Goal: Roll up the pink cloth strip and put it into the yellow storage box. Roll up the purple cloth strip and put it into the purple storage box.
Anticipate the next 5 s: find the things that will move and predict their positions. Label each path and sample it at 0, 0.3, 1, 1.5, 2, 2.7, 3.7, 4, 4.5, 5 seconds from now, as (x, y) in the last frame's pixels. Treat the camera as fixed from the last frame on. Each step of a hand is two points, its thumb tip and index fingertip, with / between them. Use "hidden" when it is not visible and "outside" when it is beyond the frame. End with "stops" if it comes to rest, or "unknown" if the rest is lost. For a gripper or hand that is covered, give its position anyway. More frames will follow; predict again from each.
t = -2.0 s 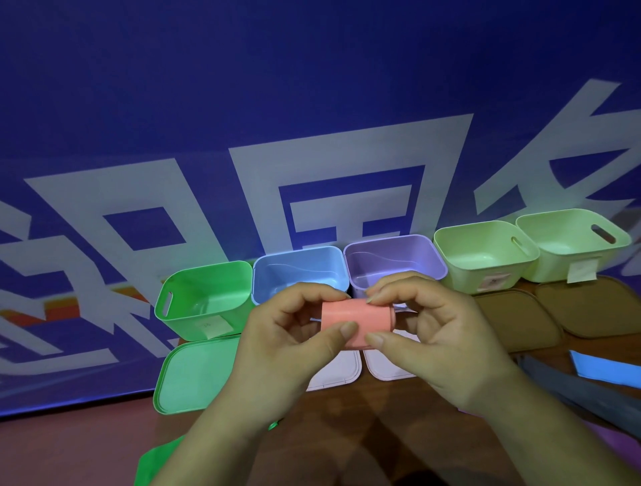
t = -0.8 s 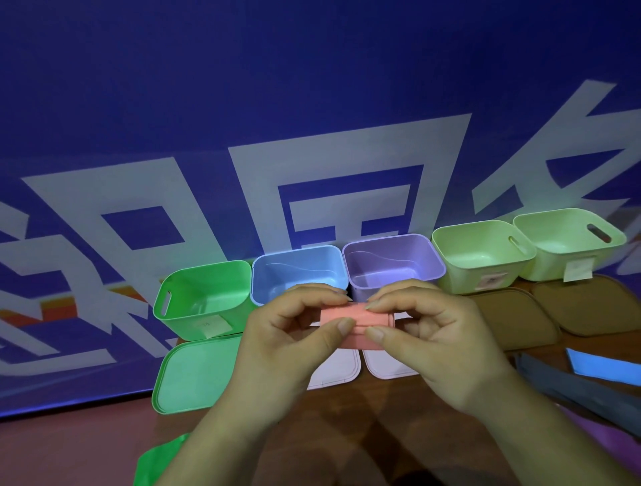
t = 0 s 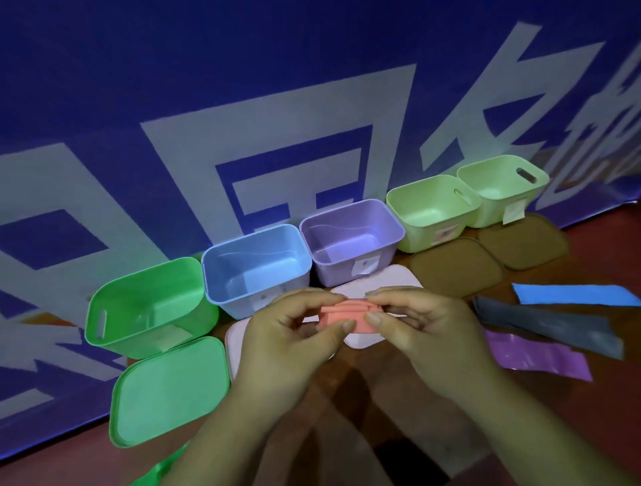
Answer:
pink cloth strip: (351, 316) (397, 259) (429, 204) (426, 225) (419, 223) stops
purple cloth strip: (536, 356) (536, 356) (536, 356) (536, 356) (536, 356) (467, 335) (464, 325) (458, 321) (400, 369) (404, 405)
left hand: (350, 325)/(345, 301) (397, 266)/(400, 251) (430, 204)/(428, 203) (428, 222)/(424, 223) (450, 222)/(445, 209) (445, 336)/(431, 319) (450, 317)/(456, 312) (448, 313)/(447, 309) (385, 352)/(387, 341) (381, 367)/(389, 368)
right hand: (368, 319)/(364, 302) (429, 267)/(423, 255) (452, 210)/(452, 200) (454, 212)/(454, 205) (481, 230)/(476, 220) (481, 332)/(469, 315) (470, 323)/(465, 304) (461, 319)/(458, 300) (407, 349)/(411, 339) (407, 366)/(405, 354)

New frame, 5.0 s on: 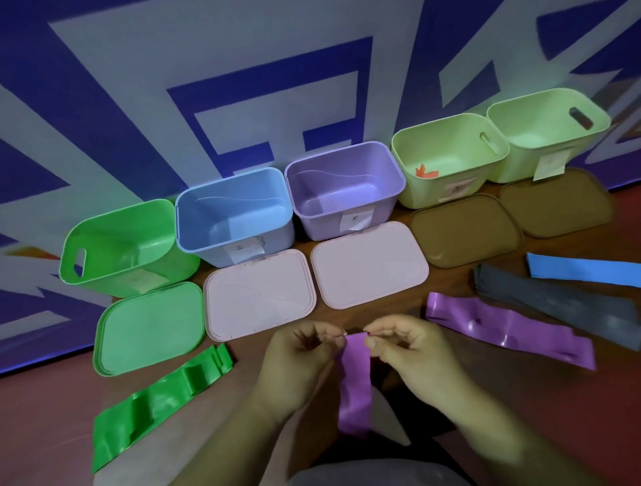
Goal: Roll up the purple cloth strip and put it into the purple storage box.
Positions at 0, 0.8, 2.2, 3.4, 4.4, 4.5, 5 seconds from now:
purple cloth strip: (356, 383) (404, 346) (412, 357) (399, 352) (301, 341) (296, 325) (278, 315)
purple cloth strip: (509, 330) (446, 320) (441, 318) (459, 334) (369, 342) (360, 331) (330, 314)
left hand: (338, 340)/(344, 343) (390, 318)/(396, 315) (411, 324)/(412, 319) (381, 316)/(385, 313) (297, 300)/(296, 298) (295, 295)/(294, 293) (279, 263)/(274, 254)
right hand: (368, 342)/(365, 331) (461, 318)/(447, 301) (454, 309)/(447, 304) (455, 303)/(454, 307) (376, 305)/(370, 305) (367, 300)/(361, 300) (314, 275)/(312, 275)

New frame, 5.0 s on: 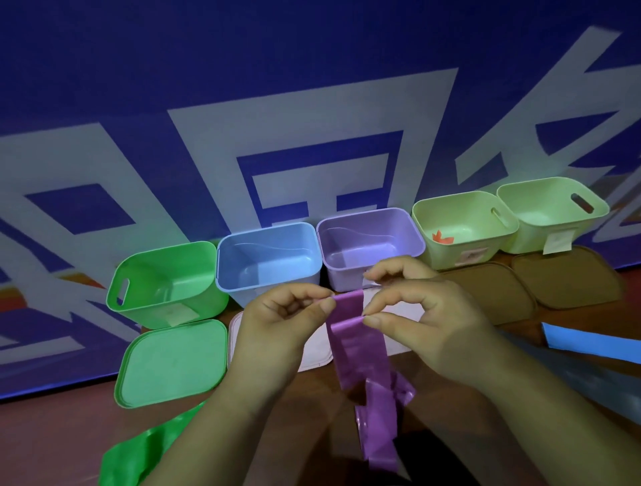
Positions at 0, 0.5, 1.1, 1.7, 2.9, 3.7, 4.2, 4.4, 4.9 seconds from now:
purple cloth strip: (343, 346) (314, 353) (242, 399) (210, 464) (296, 461) (295, 425) (298, 424) (295, 431) (292, 443)
purple cloth strip: (369, 356) (341, 368) (248, 402) (210, 464) hidden hidden hidden hidden hidden
purple cloth strip: hidden hidden (375, 422) (375, 422) (375, 422) (364, 402) (380, 395) stops
left hand: (331, 306)/(331, 297) (298, 311)/(307, 295) (217, 350)/(231, 326) (212, 388)/(201, 370) (292, 426)/(296, 426) (292, 388)/(297, 384) (297, 385)/(302, 385) (294, 392)/(300, 392) (289, 404)/(295, 404)
right hand: (365, 318)/(363, 318) (331, 308)/(330, 301) (266, 342)/(258, 327) (245, 394)/(240, 388) (388, 455)/(383, 439) (380, 382)/(374, 382) (382, 408)/(385, 403) (370, 443)/(376, 433) (373, 431)/(376, 439)

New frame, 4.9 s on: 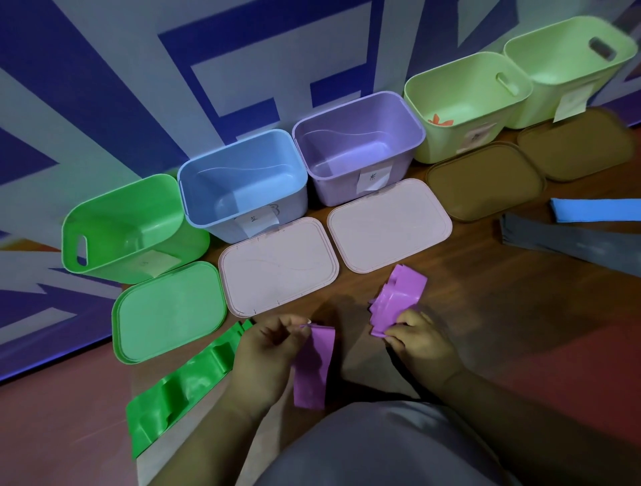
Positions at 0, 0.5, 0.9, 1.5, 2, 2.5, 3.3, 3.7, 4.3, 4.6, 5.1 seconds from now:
purple cloth strip: (314, 366) (323, 369) (326, 363) (351, 336) (430, 265) (435, 269) (317, 306) (304, 318) (319, 317) (329, 321) (357, 325)
purple cloth strip: (397, 299) (398, 296) (410, 303) (429, 276) (445, 228) (449, 253) hidden hidden hidden hidden hidden
purple cloth strip: hidden hidden hidden hidden hidden (390, 286) (390, 286) (390, 286) (388, 293) (399, 279) (425, 289)
left hand: (302, 330)/(309, 329) (312, 334)/(316, 328) (314, 329)/(316, 328) (337, 291)/(340, 291) (411, 222)/(416, 203) (406, 215)/(393, 180) (298, 284)/(300, 269) (290, 296)/(293, 282) (306, 294)/(312, 284) (317, 295)/(323, 286) (345, 304)/(353, 296)
right hand: (391, 336)/(394, 341) (403, 318)/(403, 307) (435, 288)/(427, 283) (454, 218)/(447, 222) (442, 151)/(441, 162) (435, 174)/(421, 185) (372, 250)/(364, 253) (397, 276)/(394, 269) (421, 301)/(417, 281) (435, 277)/(437, 262) (451, 268)/(451, 254)

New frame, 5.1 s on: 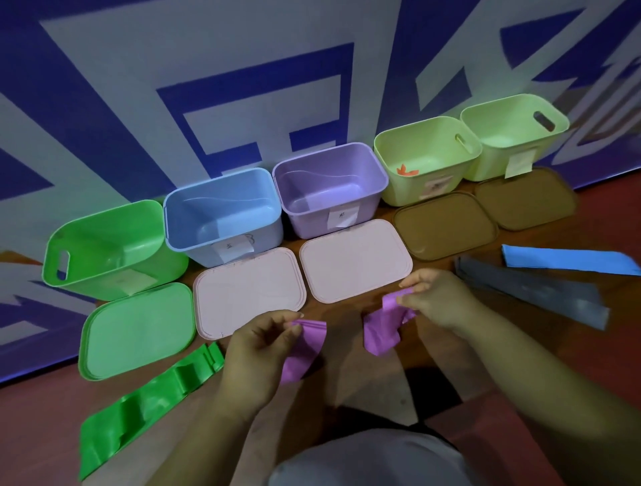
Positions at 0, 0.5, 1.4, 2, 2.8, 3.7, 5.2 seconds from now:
purple cloth strip: (303, 349) (321, 348) (326, 348) (319, 338) (330, 323) (319, 337) (320, 307)
purple cloth strip: (387, 322) (395, 314) (379, 315) (374, 299) (345, 268) (341, 266) (312, 246)
left hand: (295, 329)/(301, 321) (310, 333)/(316, 326) (314, 339)/(317, 328) (312, 324)/(314, 308) (324, 290)/(314, 257) (313, 302)/(307, 273) (304, 265)/(285, 218)
right hand: (400, 302)/(402, 289) (409, 341)/(406, 334) (391, 318)/(398, 311) (386, 281)/(391, 279) (358, 255)/(365, 252) (367, 232)/(361, 232) (352, 273)/(328, 240)

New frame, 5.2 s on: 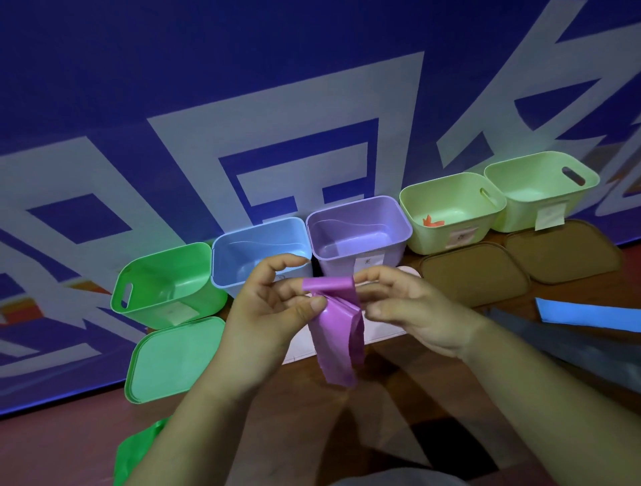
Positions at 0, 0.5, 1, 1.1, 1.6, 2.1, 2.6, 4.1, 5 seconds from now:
purple cloth strip: (335, 343) (330, 341) (305, 347) (297, 343) (315, 333) (306, 330) (288, 336) (185, 318) (151, 378)
purple cloth strip: (335, 290) (330, 288) (348, 313) (351, 305) (333, 309) (327, 338) hidden hidden hidden
left hand: (322, 305)/(309, 264) (320, 307)/(306, 270) (288, 301)/(282, 274) (285, 301)/(280, 278) (301, 301)/(285, 283) (298, 294)/(279, 282) (278, 289)/(263, 281) (269, 327)/(123, 241) (151, 292)/(126, 244)
right hand: (365, 314)/(347, 285) (333, 298)/(334, 264) (346, 254)/(341, 251) (347, 254)/(341, 251) (330, 274)/(325, 267) (326, 287)/(315, 282) (294, 307)/(297, 278) (190, 265)/(181, 248) (179, 286)/(164, 270)

